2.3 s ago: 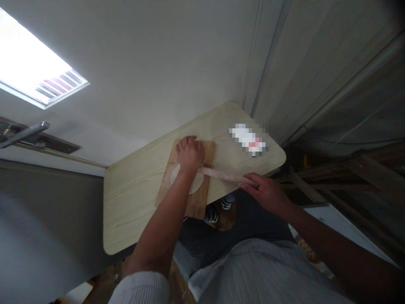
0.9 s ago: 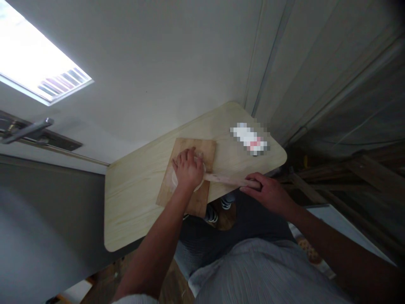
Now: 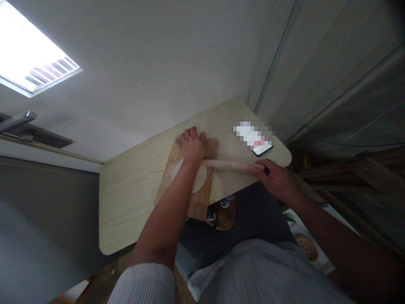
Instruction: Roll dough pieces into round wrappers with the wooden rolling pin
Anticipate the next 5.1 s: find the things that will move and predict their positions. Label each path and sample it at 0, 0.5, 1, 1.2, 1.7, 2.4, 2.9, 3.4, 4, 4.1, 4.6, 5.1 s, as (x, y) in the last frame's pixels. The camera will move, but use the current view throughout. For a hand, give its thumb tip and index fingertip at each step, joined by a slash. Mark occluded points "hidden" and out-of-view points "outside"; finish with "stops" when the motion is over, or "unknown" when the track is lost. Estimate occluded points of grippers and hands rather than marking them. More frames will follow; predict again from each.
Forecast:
wooden rolling pin: (225, 165) (225, 163) (225, 161) (225, 161) (225, 161) (227, 170) (227, 175) (226, 184) (223, 196) (223, 199) (225, 190) (228, 172)
left hand: (202, 134)/(197, 130) (202, 131)/(199, 130) (202, 130)/(200, 130) (202, 129)/(200, 129) (202, 130)/(200, 131) (205, 142)/(202, 141) (206, 150)/(203, 145) (202, 164)/(200, 152) (196, 184)/(191, 168) (195, 189)/(189, 172) (182, 196)/(170, 185) (184, 185)/(174, 173)
right hand: (252, 168)/(254, 167) (251, 165)/(253, 164) (252, 162)/(254, 163) (251, 162)/(254, 163) (252, 164)/(254, 164) (252, 174)/(253, 173) (249, 179)/(252, 182) (246, 191)/(247, 192) (243, 205)/(245, 207) (242, 208)/(243, 208) (242, 205)/(242, 203) (242, 187)/(242, 185)

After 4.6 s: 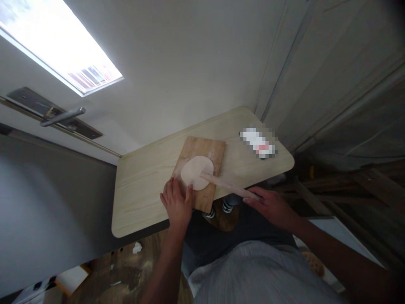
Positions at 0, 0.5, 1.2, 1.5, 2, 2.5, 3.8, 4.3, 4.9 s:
wooden rolling pin: (230, 187) (233, 171) (234, 170) (228, 183) (223, 185) (227, 180) (232, 174) (233, 175) (222, 189)
left hand: (191, 188)/(180, 179) (193, 179)/(185, 168) (189, 165)/(190, 159) (185, 166)/(186, 161) (199, 165)/(196, 157) (210, 156)/(209, 148) (189, 178)/(180, 171) (184, 170)/(187, 164) (190, 162)/(194, 155)
right hand: (245, 200)/(245, 200) (246, 184)/(246, 184) (248, 184)/(248, 184) (242, 194)/(243, 195) (238, 195)/(240, 200) (243, 190)/(245, 196) (245, 185)/(249, 193) (246, 187)/(252, 195) (238, 201)/(242, 206)

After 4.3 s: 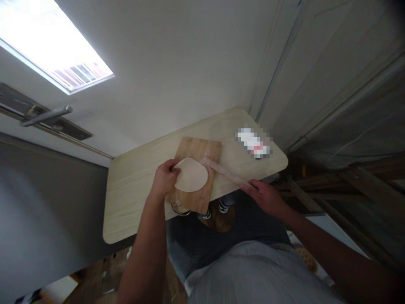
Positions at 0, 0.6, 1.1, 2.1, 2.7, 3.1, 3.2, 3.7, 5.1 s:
wooden rolling pin: (229, 175) (219, 190) (216, 191) (223, 182) (222, 178) (226, 179) (226, 179) (219, 195) (222, 188)
left hand: (180, 171)/(183, 164) (185, 162)/(190, 155) (185, 162)/(186, 155) (209, 152)/(207, 146) (190, 150)/(188, 148) (195, 158)/(198, 153) (197, 157)/(201, 153) (188, 163)/(191, 161) (202, 164)/(200, 158)
right hand: (242, 187)/(248, 195) (234, 201)/(238, 206) (233, 201)/(238, 207) (240, 186)/(242, 191) (239, 190)/(243, 195) (243, 191)/(244, 194) (244, 192)/(244, 194) (235, 204)/(239, 207) (237, 198)/(238, 194)

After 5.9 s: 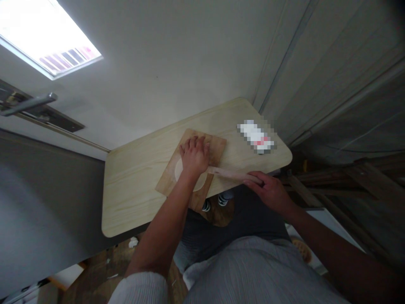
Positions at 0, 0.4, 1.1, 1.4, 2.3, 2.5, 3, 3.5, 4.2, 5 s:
wooden rolling pin: (227, 173) (228, 170) (230, 170) (232, 170) (227, 176) (227, 173) (228, 169) (217, 183) (209, 180) (209, 179)
left hand: (208, 145)/(204, 138) (210, 140)/(206, 137) (192, 140)/(194, 141) (188, 157)/(191, 153) (206, 152)/(206, 146) (207, 147)/(207, 141) (210, 141)/(208, 136) (186, 150)/(188, 147) (188, 153)/(186, 148) (187, 158)/(184, 153)
right hand: (246, 182)/(246, 177) (248, 175)/(248, 173) (246, 178)/(245, 177) (249, 181)/(248, 180) (246, 184)/(244, 183) (247, 180)/(246, 179) (249, 174)/(249, 176) (237, 187)/(237, 190) (230, 182)/(231, 180) (231, 180)/(230, 173)

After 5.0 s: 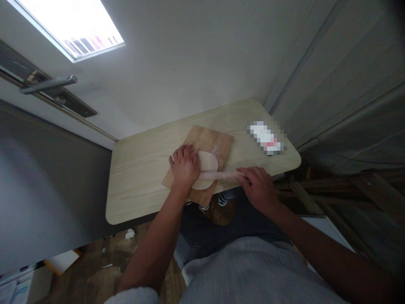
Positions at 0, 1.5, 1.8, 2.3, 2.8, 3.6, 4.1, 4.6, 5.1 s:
wooden rolling pin: (216, 176) (219, 169) (218, 164) (219, 164) (219, 167) (216, 159) (217, 162) (216, 159) (215, 156)
left hand: (196, 153)/(193, 147) (206, 155)/(202, 144) (207, 147)/(203, 138) (206, 146)/(202, 139) (206, 153)/(201, 145) (202, 140)/(198, 137) (203, 145)/(199, 142) (202, 139)/(199, 140) (201, 135)/(198, 137)
right hand: (239, 178)/(237, 171) (235, 166)/(230, 159) (231, 157)/(227, 149) (229, 155)/(228, 147) (230, 161)/(228, 152) (226, 148)/(223, 137) (227, 153)/(224, 143) (225, 147)/(222, 138) (224, 144)/(222, 135)

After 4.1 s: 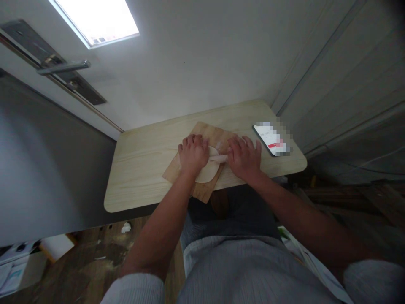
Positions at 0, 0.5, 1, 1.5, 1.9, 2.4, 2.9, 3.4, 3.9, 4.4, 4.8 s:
wooden rolling pin: (219, 158) (218, 155) (217, 153) (217, 151) (217, 150) (218, 150) (217, 151) (218, 151) (217, 150) (215, 147) (214, 146)
left hand: (207, 140)/(202, 137) (206, 133)/(202, 135) (205, 129)/(202, 132) (203, 125)/(201, 128) (204, 123)/(201, 126) (205, 123)/(202, 127) (204, 127)/(201, 131) (206, 142)/(203, 137) (205, 137)/(202, 133) (204, 131)/(202, 132) (202, 127)/(201, 130)
right hand: (230, 149)/(228, 139) (229, 143)/(226, 134) (227, 141)/(226, 132) (228, 138)/(225, 130) (228, 136)/(226, 128) (228, 137)/(226, 130) (228, 139)/(227, 134) (229, 140)/(228, 136) (228, 138)/(226, 133) (227, 134)/(225, 129) (226, 133)/(224, 127)

